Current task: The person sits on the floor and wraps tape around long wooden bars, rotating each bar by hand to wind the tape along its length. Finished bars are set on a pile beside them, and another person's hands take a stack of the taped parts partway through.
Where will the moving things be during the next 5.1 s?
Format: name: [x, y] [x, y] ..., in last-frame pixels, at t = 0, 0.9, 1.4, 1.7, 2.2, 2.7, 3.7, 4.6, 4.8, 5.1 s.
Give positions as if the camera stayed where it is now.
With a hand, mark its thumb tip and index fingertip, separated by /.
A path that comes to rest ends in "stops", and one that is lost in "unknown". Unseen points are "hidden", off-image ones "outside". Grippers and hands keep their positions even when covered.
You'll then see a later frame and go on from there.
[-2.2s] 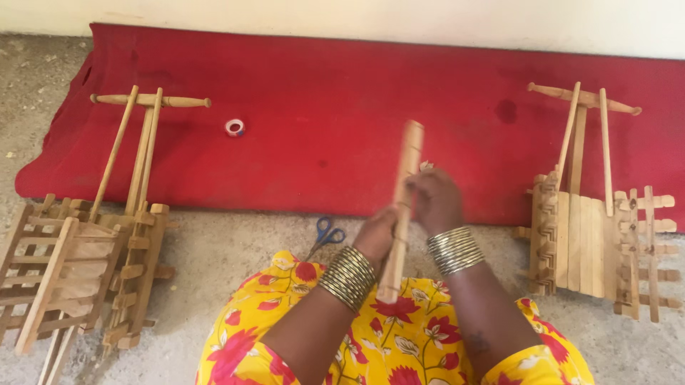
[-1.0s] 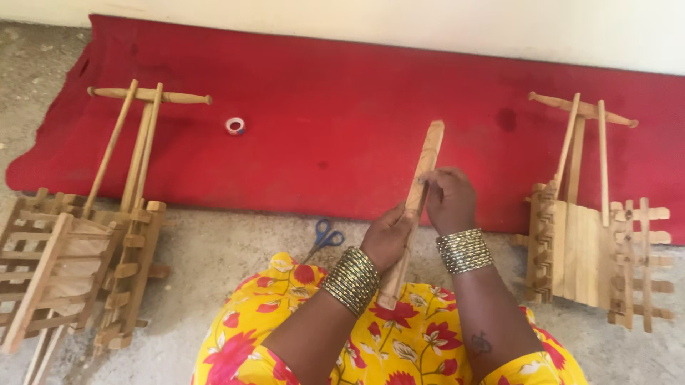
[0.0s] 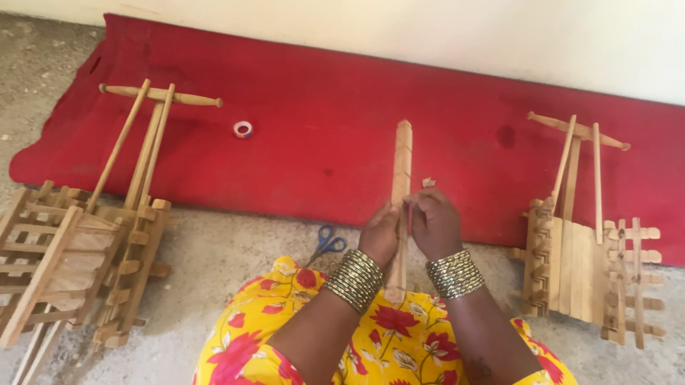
tan grooved wooden bar: [399, 210] [392, 203] [383, 193] [360, 187] [378, 194] [409, 224] [374, 210] [359, 201] [349, 201] [352, 199]
left hand: [395, 206]/[404, 202] [386, 199]/[403, 199] [373, 194]/[389, 197] [354, 185]/[373, 189] [371, 200]/[379, 198] [403, 222]/[415, 220] [366, 190]/[388, 201] [372, 192]/[372, 208] [361, 189]/[371, 205] [358, 190]/[367, 193]
right hand: [415, 204]/[406, 198] [404, 205]/[400, 200] [403, 207]/[397, 202] [389, 235]/[380, 230] [393, 221]/[383, 214] [427, 189]/[420, 184] [398, 206]/[386, 197] [384, 209]/[379, 202] [390, 208]/[382, 200] [408, 204]/[404, 195]

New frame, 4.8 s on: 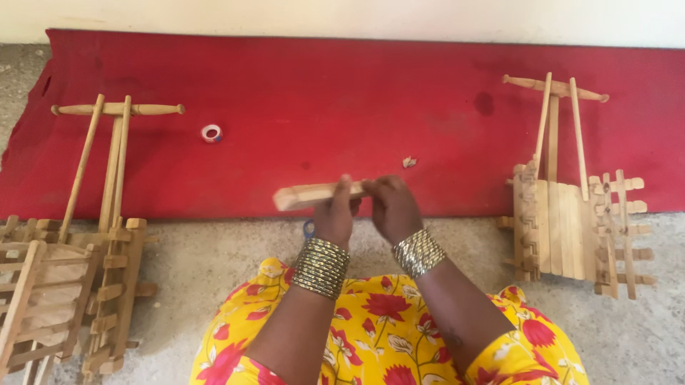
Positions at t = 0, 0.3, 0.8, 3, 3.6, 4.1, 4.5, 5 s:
tan grooved wooden bar: [334, 191] [337, 189] [345, 186] [262, 288] outside outside outside outside
wooden toy cart with pale plank bed: [561, 219] [561, 219] [563, 214] [365, 200] outside outside outside outside
left hand: [344, 178]/[357, 193] [340, 180]/[351, 181] [338, 174]/[351, 177] [224, 256]/[227, 238] outside outside outside outside
right hand: [376, 193]/[367, 185] [394, 186]/[388, 177] [515, 217]/[519, 208] [429, 167]/[416, 134] outside outside outside outside/[228, 369]

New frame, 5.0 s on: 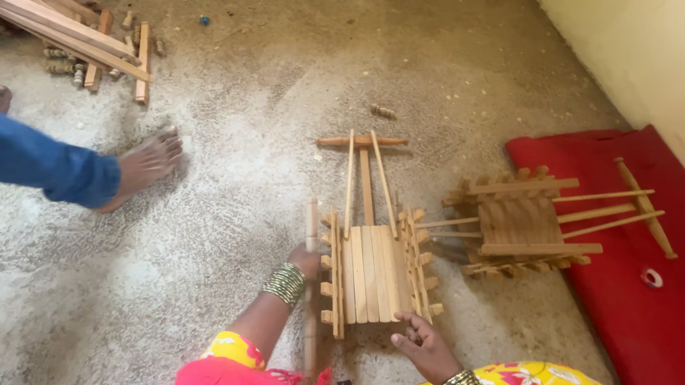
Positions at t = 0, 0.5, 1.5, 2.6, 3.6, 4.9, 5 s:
tan grooved wooden bar: [311, 283] [411, 243] outside outside outside [612, 270] [612, 270]
pale pinkish grooved wooden bar: hidden hidden hidden [348, 175] [439, 259] outside outside
left hand: [325, 248]/[318, 244] [421, 244]/[416, 200] outside outside [425, 264]/[437, 249] outside outside
right hand: [395, 337]/[398, 315] [436, 361]/[449, 325] outside outside outside outside outside

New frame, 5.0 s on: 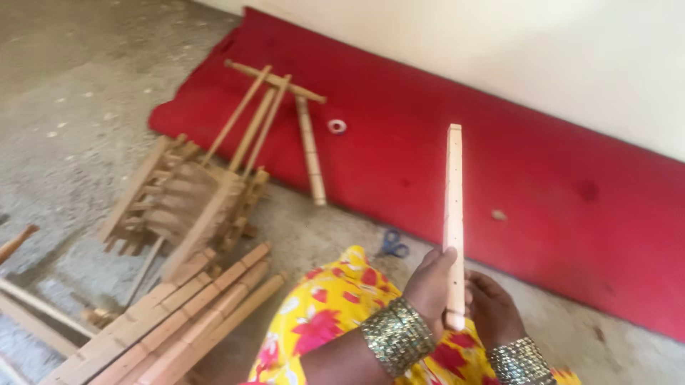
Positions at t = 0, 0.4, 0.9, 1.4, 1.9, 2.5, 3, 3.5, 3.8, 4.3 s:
pale pinkish grooved wooden bar: [455, 225] [463, 218] [463, 230] [481, 246] [449, 215] [449, 211] [452, 240] [463, 240] [463, 217] [448, 228]
left hand: [447, 252]/[457, 256] [439, 239]/[450, 246] [438, 246]/[448, 251] [448, 258]/[456, 268] [425, 232]/[435, 242] [429, 230]/[439, 239] [441, 268]/[443, 262] [431, 216]/[455, 234] [447, 213]/[445, 202] [438, 219]/[436, 218]
right hand: [464, 276]/[452, 269] [470, 250]/[466, 242] [471, 252]/[469, 248] [479, 251]/[474, 245] [440, 258]/[430, 250] [441, 255]/[431, 247] [436, 260]/[435, 247] [456, 250]/[458, 236] [473, 242]/[479, 233] [470, 243]/[466, 234]

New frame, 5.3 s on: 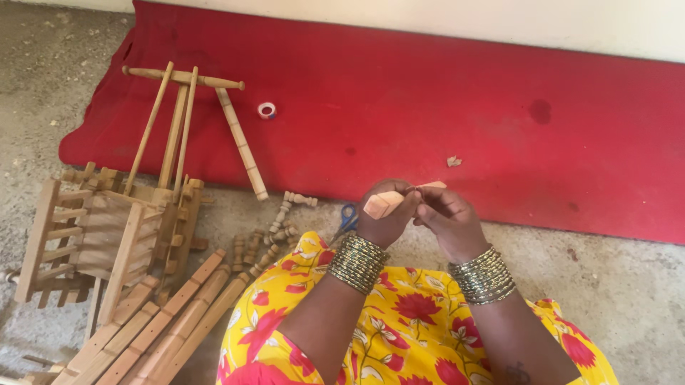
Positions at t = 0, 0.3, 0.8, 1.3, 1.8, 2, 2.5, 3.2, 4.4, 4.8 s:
pale pinkish grooved wooden bar: [405, 196] [399, 195] [388, 193] [384, 188] [383, 183] [382, 183] [378, 189] [371, 192] [371, 187] [359, 189]
left hand: [415, 196]/[410, 193] [413, 192]/[410, 188] [376, 185]/[370, 170] [354, 186]/[346, 170] [350, 167]/[343, 168] [355, 169]/[354, 168] [355, 172]/[361, 173] [375, 178]/[378, 184] [362, 177]/[371, 166] [348, 178]/[354, 176]
right hand: [427, 205]/[420, 195] [439, 190]/[438, 186] [430, 183]/[430, 181] [418, 213]/[424, 182] [400, 218]/[398, 182] [415, 205]/[414, 176] [418, 207]/[420, 180] [403, 210]/[410, 185] [399, 201]/[405, 173] [411, 201]/[410, 183]

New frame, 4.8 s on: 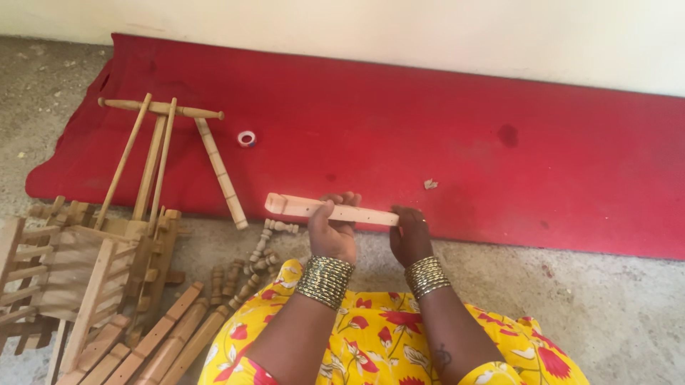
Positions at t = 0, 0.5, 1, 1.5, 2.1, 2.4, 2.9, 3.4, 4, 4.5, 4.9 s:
pale pinkish grooved wooden bar: [340, 213] [334, 202] [340, 203] [360, 213] [363, 214] [348, 209] [344, 206] [352, 213] [343, 214] [339, 212] [329, 204]
left hand: [329, 203]/[335, 200] [326, 186]/[325, 186] [325, 188]/[324, 188] [358, 194]/[358, 195] [341, 202]/[344, 198] [323, 199]/[328, 194] [331, 199]/[329, 189] [353, 206]/[348, 201] [346, 216]/[336, 204] [343, 213]/[336, 202] [317, 196]/[318, 189]
right hand: [393, 223]/[390, 205] [395, 220]/[414, 201] [395, 217]/[396, 218] [386, 220]/[381, 209] [378, 234]/[377, 204] [408, 211]/[411, 185] [395, 209]/[398, 195] [362, 223]/[363, 202] [355, 227]/[360, 203] [379, 218]/[377, 201] [384, 212]/[396, 193]

